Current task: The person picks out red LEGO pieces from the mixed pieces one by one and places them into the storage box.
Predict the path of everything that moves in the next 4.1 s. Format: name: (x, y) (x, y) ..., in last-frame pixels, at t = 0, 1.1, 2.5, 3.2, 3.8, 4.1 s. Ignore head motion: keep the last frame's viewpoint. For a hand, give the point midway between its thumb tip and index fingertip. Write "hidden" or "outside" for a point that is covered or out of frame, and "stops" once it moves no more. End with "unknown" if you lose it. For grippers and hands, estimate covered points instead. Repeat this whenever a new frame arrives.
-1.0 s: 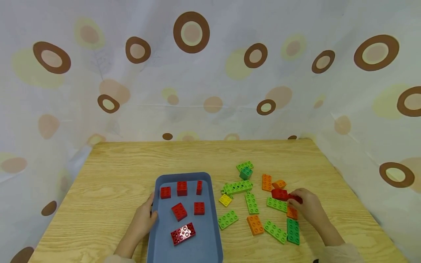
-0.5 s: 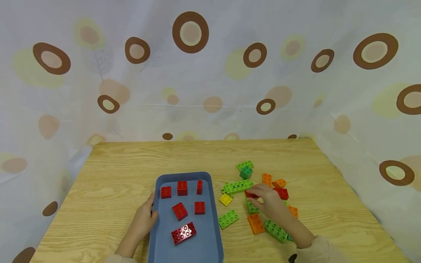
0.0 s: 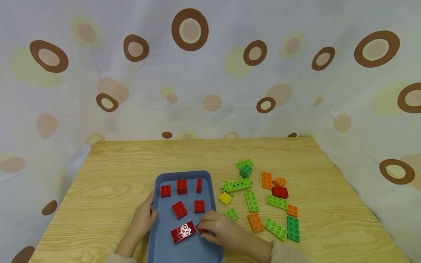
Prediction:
small red square LEGO brick: (203, 229) (200, 245) stops
red curved LEGO brick: (280, 192) (280, 192) (280, 192) (280, 191) (277, 186) (259, 181)
right hand: (205, 229) (202, 242) (283, 191) (282, 190) (280, 185) (262, 179)

